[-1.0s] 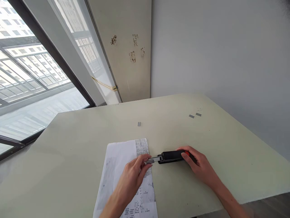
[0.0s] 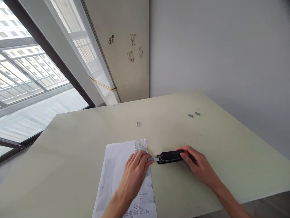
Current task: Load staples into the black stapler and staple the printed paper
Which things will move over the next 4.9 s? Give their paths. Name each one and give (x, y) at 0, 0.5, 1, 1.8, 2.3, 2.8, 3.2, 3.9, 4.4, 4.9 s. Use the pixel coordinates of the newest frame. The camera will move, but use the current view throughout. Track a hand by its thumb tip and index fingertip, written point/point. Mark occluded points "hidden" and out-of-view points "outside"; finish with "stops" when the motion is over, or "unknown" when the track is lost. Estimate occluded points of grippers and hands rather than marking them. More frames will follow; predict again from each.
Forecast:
black stapler: (174, 157) (174, 157) (174, 157) (174, 157) (175, 157) (176, 157) (176, 162) (178, 165) (176, 166) (167, 165)
printed paper sheets: (126, 183) (126, 183) (126, 183) (126, 183) (126, 183) (129, 188) (125, 192) (137, 187) (138, 189) (144, 179)
left hand: (150, 160)/(152, 159) (149, 161)/(152, 159) (150, 160)/(152, 160) (149, 161)/(150, 163) (164, 154)/(157, 156) (150, 148)/(148, 148) (132, 142)/(127, 145) (144, 139)/(142, 143) (150, 206)/(153, 188) (164, 206)/(165, 179)
right hand: (181, 153)/(177, 152) (181, 153)/(177, 152) (181, 154)/(177, 152) (181, 154)/(176, 152) (176, 161)/(174, 156) (177, 161)/(174, 155) (176, 165)/(174, 158) (177, 169)/(173, 160) (176, 150)/(171, 143) (157, 146)/(158, 140)

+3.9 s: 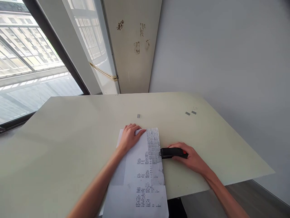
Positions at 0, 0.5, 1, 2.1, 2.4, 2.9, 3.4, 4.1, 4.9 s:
black stapler: (174, 153) (173, 153) (164, 153) stops
printed paper sheets: (138, 168) (140, 169) (144, 163) stops
left hand: (144, 129)/(142, 133) (148, 185)/(151, 171) (159, 186)/(162, 164) unknown
right hand: (173, 156)/(169, 149) (174, 139)/(170, 134) (158, 135)/(157, 131) (156, 138)/(156, 133) (157, 137)/(156, 134) (159, 136)/(156, 134) (159, 136)/(158, 133) (158, 137)/(157, 133) (158, 137)/(157, 130)

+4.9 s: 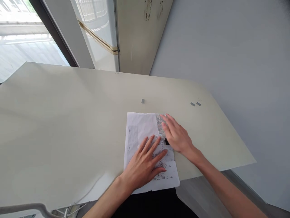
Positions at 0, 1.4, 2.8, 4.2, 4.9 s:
black stapler: (167, 142) (211, 136) (152, 119) (136, 127) (148, 111)
printed paper sheets: (150, 149) (203, 135) (205, 135) stops
left hand: (165, 170)/(169, 151) (202, 146)/(201, 128) (129, 102)/(131, 107) (113, 104)/(119, 103) (124, 104)/(129, 105)
right hand: (164, 125)/(161, 116) (220, 141)/(217, 135) (165, 113)/(158, 112) (140, 122)/(136, 125) (149, 113)/(151, 110)

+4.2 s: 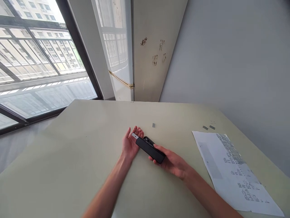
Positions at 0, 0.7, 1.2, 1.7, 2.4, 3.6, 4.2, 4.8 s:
black stapler: (150, 150) (161, 135) (138, 122) stops
printed paper sheets: (229, 165) (229, 165) (229, 165) (229, 165) (229, 165) (225, 163) (208, 166) (175, 171)
strip of staples: (135, 136) (134, 137) (133, 137) (143, 138) (200, 125) stops
left hand: (132, 128)/(136, 127) (141, 129)/(144, 129) (127, 128)/(131, 127) (136, 127)/(144, 126) (145, 129)/(146, 127) (151, 130)/(151, 132) (155, 133)/(155, 136) (153, 164)/(160, 152)
right hand: (154, 145)/(150, 148) (162, 136)/(164, 133) (140, 123)/(140, 119) (146, 138)/(146, 138) (205, 128)/(205, 127) (245, 177)/(244, 165) (223, 180)/(225, 164) (202, 182)/(201, 164)

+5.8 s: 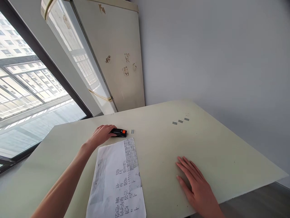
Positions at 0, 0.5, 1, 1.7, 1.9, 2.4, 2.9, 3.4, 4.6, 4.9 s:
black stapler: (118, 133) (157, 155) (167, 159) stops
strip of staples: (133, 131) (133, 131) (133, 131) (133, 131) (133, 131) (133, 131) (135, 130) (142, 151) (133, 168) (145, 163)
left hand: (118, 133)/(117, 132) (153, 157)/(152, 155) (165, 165)/(163, 155) (155, 164)/(154, 162) (153, 164)/(153, 162) (142, 166)/(142, 159) (135, 131)/(133, 131) (140, 151)/(139, 153) (133, 169)/(134, 167) (142, 165)/(144, 162)
right hand: (179, 179)/(176, 163) (180, 178)/(177, 162) (181, 154)/(174, 152) (179, 154)/(173, 154) (176, 158)/(172, 154) (171, 163)/(171, 154) stops

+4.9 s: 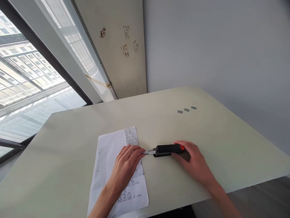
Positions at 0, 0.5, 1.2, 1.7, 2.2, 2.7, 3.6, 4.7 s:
black stapler: (170, 150) (170, 149) (170, 150) (170, 149) (169, 155) (170, 155) (162, 159) (161, 158)
printed paper sheets: (119, 169) (119, 169) (119, 169) (119, 169) (119, 169) (119, 169) (128, 176) (143, 170)
strip of staples: (146, 153) (148, 152) (149, 152) (151, 152) (154, 161) hidden hidden hidden
left hand: (142, 154)/(145, 152) (145, 154)/(148, 152) (146, 153)/(149, 152) (147, 154)/(150, 152) (153, 164)/(152, 163) (162, 157)/(153, 155) (131, 132)/(131, 137) (155, 184)/(158, 167)
right hand: (174, 152)/(174, 144) (174, 152)/(174, 144) (175, 152)/(174, 144) (175, 153)/(174, 144) (173, 156)/(173, 150) (172, 156)/(172, 152) (160, 141)/(156, 134) (153, 141)/(152, 135)

